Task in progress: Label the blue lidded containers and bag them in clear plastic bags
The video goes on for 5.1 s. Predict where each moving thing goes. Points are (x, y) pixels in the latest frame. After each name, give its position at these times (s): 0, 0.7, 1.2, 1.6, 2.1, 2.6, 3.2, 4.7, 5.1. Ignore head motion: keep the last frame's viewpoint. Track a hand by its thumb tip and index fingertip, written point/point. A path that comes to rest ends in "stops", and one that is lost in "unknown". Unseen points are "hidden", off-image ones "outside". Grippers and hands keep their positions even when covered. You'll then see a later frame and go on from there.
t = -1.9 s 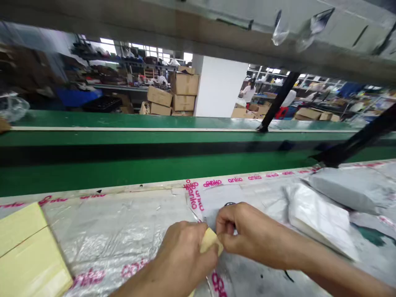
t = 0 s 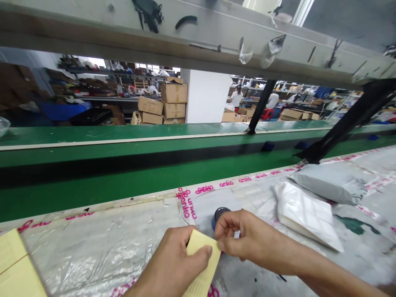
yellow label sheet: (202, 264) (206, 267) (207, 267) (208, 269) (208, 269) (204, 264) (199, 256) (204, 269) (204, 269)
left hand: (208, 248)/(204, 257) (211, 243)/(203, 259) (214, 239)/(206, 259) (214, 244)/(207, 264) (215, 239)/(207, 266) (209, 235)/(203, 259) (199, 236)/(202, 222) (223, 237)/(229, 212) (223, 238)/(229, 212)
right hand: (225, 246)/(219, 245) (225, 247)/(221, 250) (226, 248)/(220, 249) (225, 252)/(221, 253) (224, 250)/(220, 257) (228, 246)/(224, 252) (240, 215)/(241, 220) (240, 223)/(242, 227) (239, 223)/(242, 227)

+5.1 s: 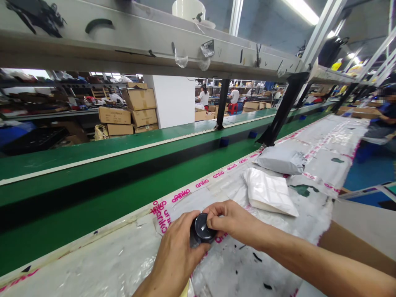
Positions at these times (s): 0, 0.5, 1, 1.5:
right hand: (212, 226)/(215, 229) (211, 224)/(210, 226) (213, 226)/(210, 227) (210, 225)/(208, 214)

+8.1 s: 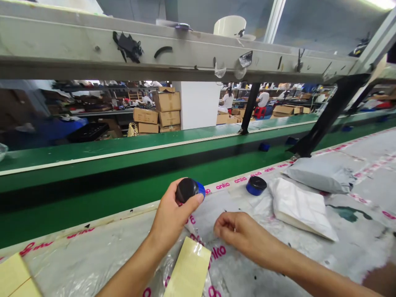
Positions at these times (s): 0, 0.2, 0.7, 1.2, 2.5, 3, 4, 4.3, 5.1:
yellow label sheet: (189, 269) (189, 269) (187, 274) (197, 263) (202, 269) (203, 270) (196, 273) stops
blue container with black lid: (190, 191) (184, 200) (166, 226) (165, 223) (165, 223) (165, 223) (165, 223) (165, 223) (171, 228)
left hand: (202, 192)/(191, 182) (189, 192)/(186, 190) (172, 227)/(164, 205) (205, 242)/(202, 252) (207, 245)/(202, 263) (207, 244)/(202, 262) unknown
right hand: (216, 231)/(218, 237) (213, 243)/(211, 246) (210, 261)/(202, 249) (210, 254)/(209, 246) (215, 253)/(212, 252) (218, 256)/(213, 258) (223, 239)/(220, 240) (222, 227)/(222, 228) (187, 225)/(190, 229)

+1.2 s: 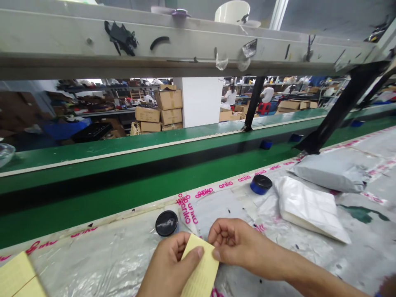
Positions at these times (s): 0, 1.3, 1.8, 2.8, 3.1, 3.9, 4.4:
yellow label sheet: (200, 266) (205, 273) (206, 274) (199, 275) stops
blue container with black lid: (166, 224) (166, 224) (166, 224) (166, 224) (166, 224) (173, 229) (172, 228)
left hand: (207, 245)/(205, 254) (210, 247)/(205, 266) (210, 246)/(205, 264) unknown
right hand: (214, 256)/(212, 248) (218, 256)/(216, 254) (222, 258)/(217, 260) (227, 241)/(224, 242) (226, 228)/(225, 230) (188, 226)/(192, 231) (183, 223)/(186, 227)

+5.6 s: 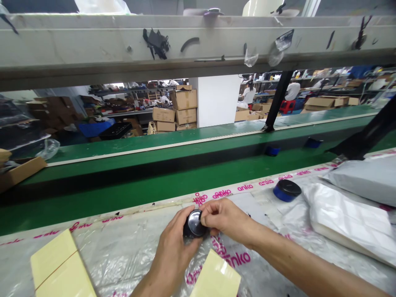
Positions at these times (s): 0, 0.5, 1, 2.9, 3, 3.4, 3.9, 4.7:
blue container with black lid: (196, 224) (196, 225) (198, 226) (270, 195) stops
blue container with black lid: (272, 151) (272, 151) (272, 151) (272, 151) (272, 151) (259, 142) (225, 181) (198, 231)
right hand: (205, 222)/(205, 225) (205, 222)/(204, 223) (195, 221)/(203, 214) (269, 164)/(271, 163) (267, 149)/(269, 147) (253, 144)/(255, 141) (222, 190)/(221, 167) (237, 269)/(228, 266)

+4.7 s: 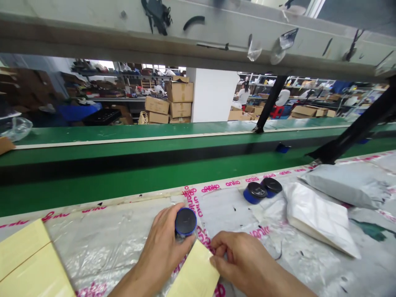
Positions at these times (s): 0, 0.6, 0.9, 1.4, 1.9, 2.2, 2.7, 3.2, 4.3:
yellow label sheet: (196, 272) (201, 267) (201, 268) (201, 272) (201, 271) (202, 270) (201, 271) (208, 273) (202, 261)
blue container with black lid: (185, 223) (185, 219) (185, 219) (185, 219) (185, 219) (185, 219) (185, 219) (185, 219) (179, 215)
left hand: (187, 232)/(186, 205) (200, 248)/(205, 242) (203, 245)/(201, 248) (203, 246)/(202, 250) (203, 245)/(200, 247) (204, 246)/(202, 247) (204, 249)/(201, 250) (210, 251)/(211, 252) (178, 207)/(177, 196)
right hand: (218, 259)/(211, 256) (210, 259)/(209, 258) (210, 254)/(207, 256) (213, 253)/(209, 260) (215, 254)/(210, 261) (212, 253)/(208, 259) (214, 256)/(208, 261) (228, 235)/(227, 239) (202, 216)/(204, 223)

